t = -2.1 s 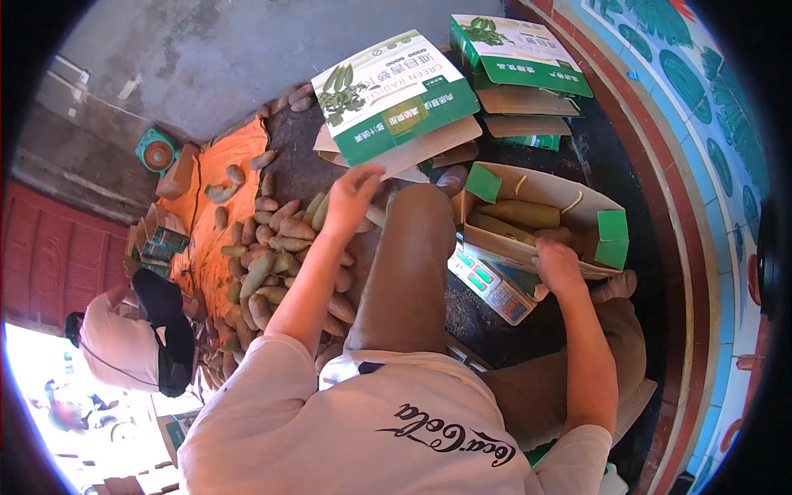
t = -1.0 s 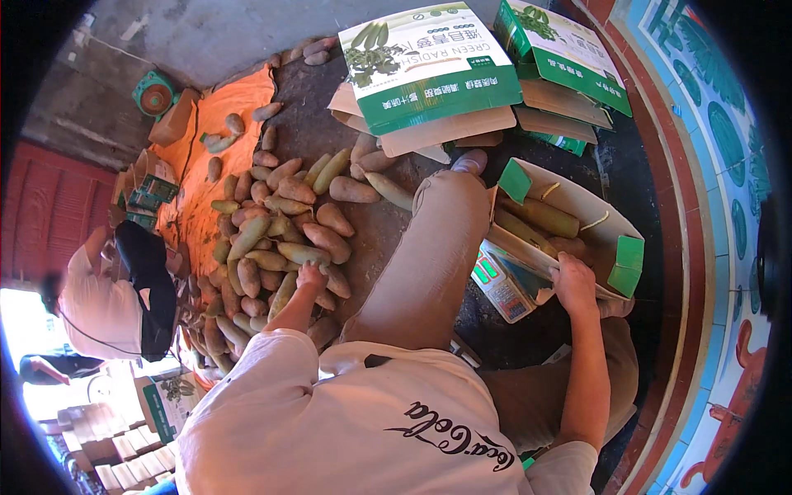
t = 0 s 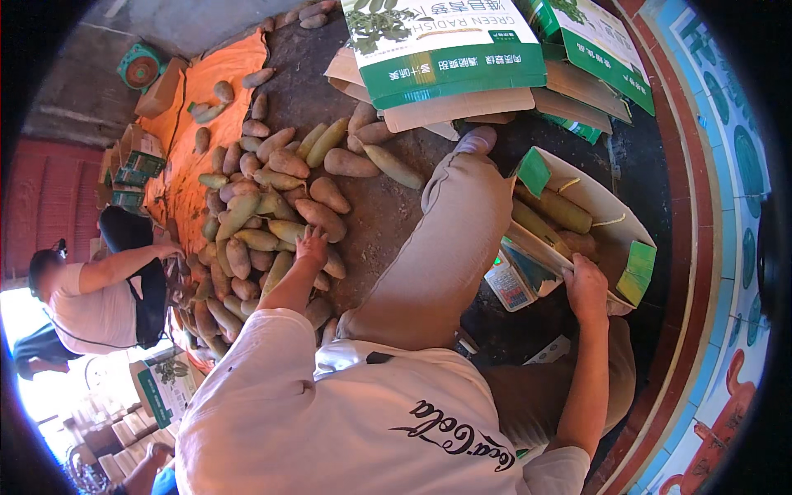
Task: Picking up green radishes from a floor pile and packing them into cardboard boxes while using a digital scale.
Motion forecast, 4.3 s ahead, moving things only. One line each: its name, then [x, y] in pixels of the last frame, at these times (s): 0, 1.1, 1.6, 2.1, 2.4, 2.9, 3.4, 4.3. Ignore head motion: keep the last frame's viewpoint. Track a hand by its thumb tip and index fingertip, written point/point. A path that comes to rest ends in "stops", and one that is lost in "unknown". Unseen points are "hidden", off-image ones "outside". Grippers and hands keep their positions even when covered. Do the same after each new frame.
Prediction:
plump green radish: [292, 233] [290, 238] [293, 221] [350, 236] [355, 241] [359, 202] [368, 127] [552, 214]
left hand: [322, 254]/[328, 236] [319, 249]/[324, 238] [330, 229]/[325, 211] [354, 221]/[335, 214] [366, 235]/[349, 219] [368, 241]/[351, 225] [350, 153]/[332, 135] [458, 146]/[461, 119]
right hand: [569, 272]/[577, 265] [570, 273]/[579, 259] [568, 270]/[577, 261] [565, 270]/[574, 255] [565, 267]/[572, 260] [563, 272]/[572, 263] [602, 269]/[609, 262] [612, 274]/[618, 267]

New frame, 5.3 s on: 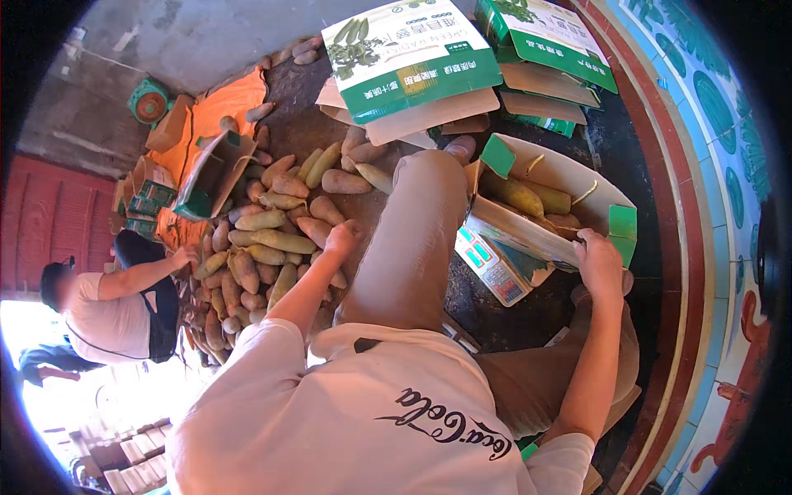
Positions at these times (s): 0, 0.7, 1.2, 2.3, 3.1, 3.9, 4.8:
long green radish: [283, 285] [283, 285] [283, 285] [280, 294] [300, 279] [333, 200] [569, 218]
left hand: [365, 232]/[363, 228] [340, 274]/[337, 271] [340, 276]/[337, 273] [314, 286]/[299, 264] [319, 295]/[300, 293] [337, 222]/[324, 213] [540, 219]/[575, 202]

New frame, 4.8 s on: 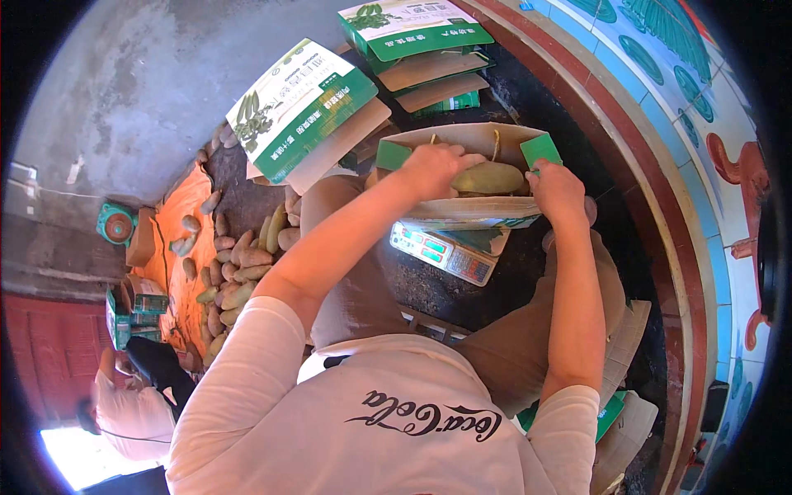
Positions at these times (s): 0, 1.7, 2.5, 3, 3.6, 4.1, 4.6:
empty green and white carton with yellow handle: [619, 353] [619, 353] [619, 353] [619, 353] [619, 353] [586, 359] [594, 355]
left hand: [455, 193]/[480, 161] [338, 145]/[328, 124] unknown

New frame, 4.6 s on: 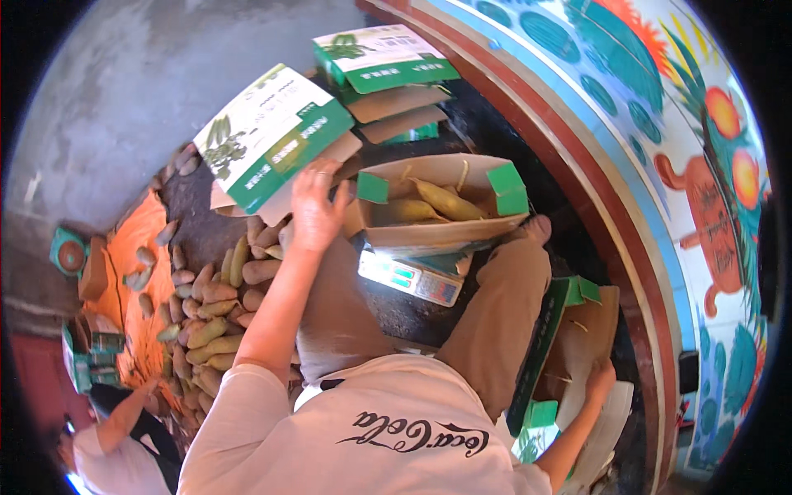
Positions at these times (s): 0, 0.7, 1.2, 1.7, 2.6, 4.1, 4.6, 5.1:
empty green and white carton with yellow handle: [567, 353] [656, 212] [341, 20] [238, 102] [257, 67] stops
empty green and white carton with brown flap: [582, 439] [582, 439] [582, 439] [582, 439] [582, 439] [582, 439] [569, 429] [579, 414]
green and white Green Radish carton: [275, 136] [275, 136] [275, 136] [275, 136] [274, 157] [271, 142] [274, 126] [244, 120]
left hand: [346, 185]/[339, 167] [345, 190]/[336, 172] [346, 194]/[333, 172] [284, 195]/[283, 196] [247, 170]/[257, 175] [227, 159]/[210, 182] [256, 168]/[231, 155] [264, 166]/[261, 158]
right hand: [599, 363]/[603, 357] [741, 274]/[744, 259] outside [275, 110]/[265, 102] [338, 169]/[330, 150] [598, 350]/[604, 344] [575, 414]/[595, 411] [572, 418]/[588, 412]

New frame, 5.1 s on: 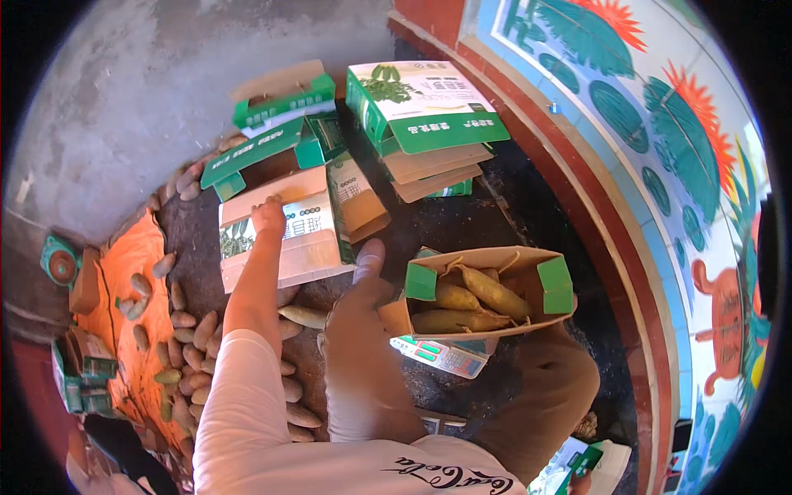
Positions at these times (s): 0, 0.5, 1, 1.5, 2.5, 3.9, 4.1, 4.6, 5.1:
empty green and white carton with brown flap: [579, 470] [583, 460] [586, 460] [585, 464] [586, 460] [572, 468] [566, 473] [561, 469] [577, 449]
green and white Green Radish carton: [266, 161] [270, 172] [251, 193] [257, 186] [271, 141] stops
white and tan radish carton: [282, 235] [282, 235] [282, 235] [282, 235] [280, 259] [291, 216] [286, 216] [294, 216] [296, 222]
left hand: [283, 212]/[281, 201] [266, 234]/[268, 218] [284, 261]/[286, 248] [296, 244]/[300, 232] [324, 290]/[308, 257] [305, 262]/[291, 231] [304, 259]/[290, 233] [301, 230]/[297, 210] [374, 258]/[373, 239]
right hand: [572, 473]/[587, 467] [568, 469]/[579, 469] [577, 469]/[591, 468] [583, 471]/[600, 468] [586, 456]/[605, 452] [573, 467]/[596, 466] [572, 468]/[581, 467] [568, 465]/[572, 458] [576, 453]/[574, 452]

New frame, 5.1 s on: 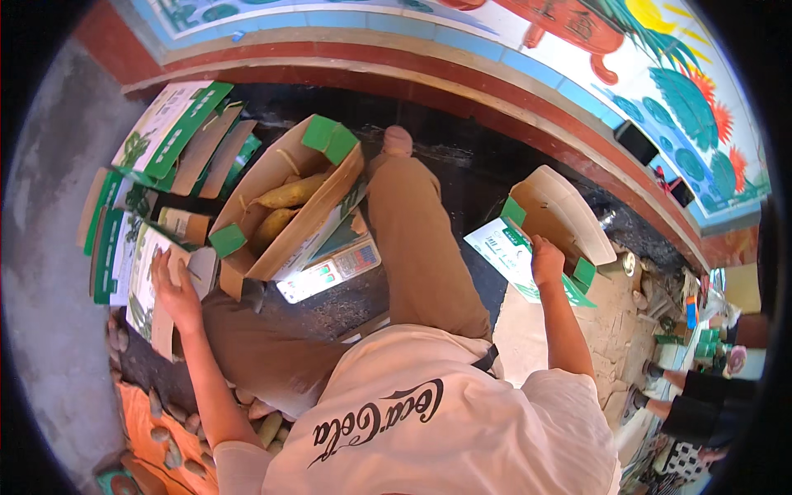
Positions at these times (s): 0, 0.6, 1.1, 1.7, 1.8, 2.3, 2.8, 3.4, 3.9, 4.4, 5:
open green and white carton of radishes: [292, 204] [292, 204] [292, 204] [286, 203] [293, 196] [298, 207] [336, 212] [528, 305] [558, 342] hidden hidden
empty green and white carton with brown flap: [538, 241] [532, 210] [521, 227] [535, 209] [535, 209] [535, 209] [535, 209] [535, 209] [535, 209] [528, 219] [344, 158]
left hand: [180, 262]/[169, 253] [200, 249]/[185, 242] [229, 243]/[215, 233] [241, 241]/[232, 231] [260, 231]/[252, 220] [299, 243]/[297, 242] [309, 245]/[308, 245] [503, 324]/[503, 321] [360, 224]/[359, 218] [191, 324]/[192, 319] [271, 367]/[268, 365]
right hand: [538, 246]/[536, 246] [533, 210]/[538, 190] [472, 180]/[474, 163] [296, 159]/[286, 142] [287, 157]/[278, 141] [289, 167]/[290, 157] [364, 169]/[369, 163] [585, 306]/[592, 307] [605, 280]/[607, 279] [538, 226]/[543, 222] [416, 144]/[420, 138]

